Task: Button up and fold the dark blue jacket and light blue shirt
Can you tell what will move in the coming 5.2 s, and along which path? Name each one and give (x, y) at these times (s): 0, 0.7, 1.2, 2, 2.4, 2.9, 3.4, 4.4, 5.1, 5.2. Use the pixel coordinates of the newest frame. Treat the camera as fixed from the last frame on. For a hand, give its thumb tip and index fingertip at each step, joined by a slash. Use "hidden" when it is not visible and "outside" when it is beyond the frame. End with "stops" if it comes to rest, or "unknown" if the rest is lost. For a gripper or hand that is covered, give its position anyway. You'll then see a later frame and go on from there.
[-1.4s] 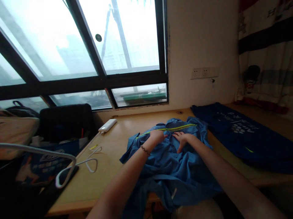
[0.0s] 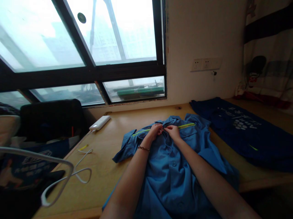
left hand: (164, 127)/(163, 127) (162, 125)/(159, 128) (160, 124)/(156, 128) (164, 136)/(168, 130) (163, 136)/(168, 130) (164, 135)/(165, 128) (164, 136)/(167, 128) (162, 129)/(159, 130) (162, 130)/(159, 132) (162, 130)/(159, 132)
right hand: (164, 129)/(165, 129) (164, 127)/(164, 129) (164, 128)/(165, 129) (164, 125)/(169, 129) (166, 126)/(169, 129) (166, 125)/(170, 129) (167, 125)/(171, 128) (164, 133)/(164, 135) stops

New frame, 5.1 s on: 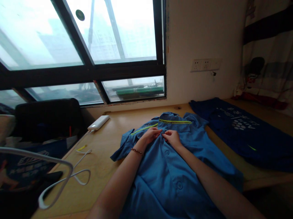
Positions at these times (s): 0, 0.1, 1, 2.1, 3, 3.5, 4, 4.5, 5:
light blue shirt: (168, 162) (169, 163) (168, 162) (169, 162) (170, 162) (174, 162) (170, 153) stops
left hand: (162, 131)/(159, 132) (162, 131)/(158, 132) (161, 129)/(160, 130) (166, 135)/(165, 131) (162, 134)/(161, 130) (172, 145)/(168, 143) (165, 131)/(163, 131) stops
right hand: (162, 134)/(163, 136) (162, 133)/(163, 136) (164, 133)/(164, 135) (164, 130)/(166, 135) (169, 127)/(170, 130) (166, 128)/(166, 126) (169, 134)/(167, 133) (168, 133)/(167, 133) (166, 133)/(166, 136)

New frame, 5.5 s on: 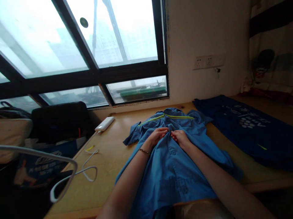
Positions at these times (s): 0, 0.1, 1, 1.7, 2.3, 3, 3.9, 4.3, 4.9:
light blue shirt: (173, 153) (173, 153) (173, 153) (172, 150) (167, 138) (166, 141) (167, 141) (167, 141) (165, 139)
left hand: (168, 132)/(168, 130) (169, 133)/(170, 130) (172, 135)/(171, 135) (163, 132)/(165, 131) (161, 123)/(162, 121) (169, 133)/(165, 136) (170, 132)/(166, 134) (171, 131)/(168, 134) (174, 138)/(170, 134)
right hand: (170, 132)/(171, 135) (170, 132)/(171, 134) (170, 130)/(174, 135) (175, 124)/(174, 124) (175, 134)/(170, 133) (170, 137)/(170, 139) (172, 135)/(174, 137) (173, 135)/(174, 137) (172, 134)/(170, 134)

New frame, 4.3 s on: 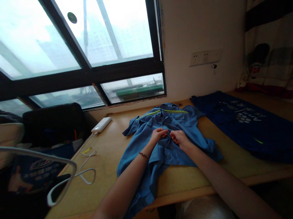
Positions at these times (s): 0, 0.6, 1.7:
left hand: (169, 130)/(166, 132) (172, 136)/(168, 133) (168, 132)/(168, 133)

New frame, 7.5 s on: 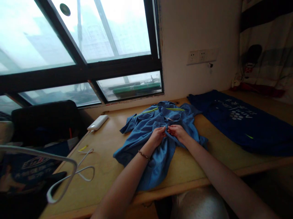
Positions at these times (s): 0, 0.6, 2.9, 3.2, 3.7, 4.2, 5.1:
light blue shirt: (160, 135) (160, 135) (116, 118) (108, 124) stops
dark blue jacket: (237, 119) (237, 119) (237, 119) (237, 119) (237, 119) (241, 122) (190, 163)
left hand: (167, 128)/(169, 129) (167, 128)/(168, 128) (127, 124)/(118, 118) (152, 130)/(150, 120) (164, 139)/(165, 139) (165, 139)/(168, 140) (149, 214)/(156, 177)
right hand: (168, 127)/(168, 128) (169, 126)/(169, 127) (166, 129)/(164, 130) (167, 130)/(167, 133) (189, 120)/(189, 119) (227, 131)/(225, 128) (257, 167)/(237, 153)

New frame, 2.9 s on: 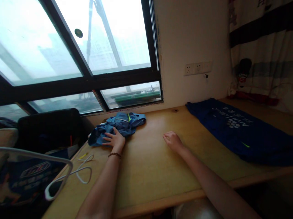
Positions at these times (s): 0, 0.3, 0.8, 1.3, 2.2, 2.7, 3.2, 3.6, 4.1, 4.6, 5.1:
light blue shirt: (117, 127) (108, 132) stops
dark blue jacket: (235, 128) (235, 128) (235, 128) (236, 130) (187, 173) (185, 178) (179, 163) (179, 165) stops
left hand: (126, 132)/(118, 126) (151, 138)/(148, 128) (161, 147)/(163, 148) (163, 148)/(166, 149) outside/(152, 186) (122, 151)/(121, 148) (159, 140)/(160, 134) (161, 142)/(163, 131) unknown
right hand: (164, 137)/(162, 139) (165, 139)/(165, 141) (186, 129)/(186, 127) (224, 139)/(222, 136) (255, 178)/(235, 162) (234, 124)/(225, 126) (174, 131)/(174, 127) (166, 140)/(163, 139) (170, 139)/(168, 134) unknown

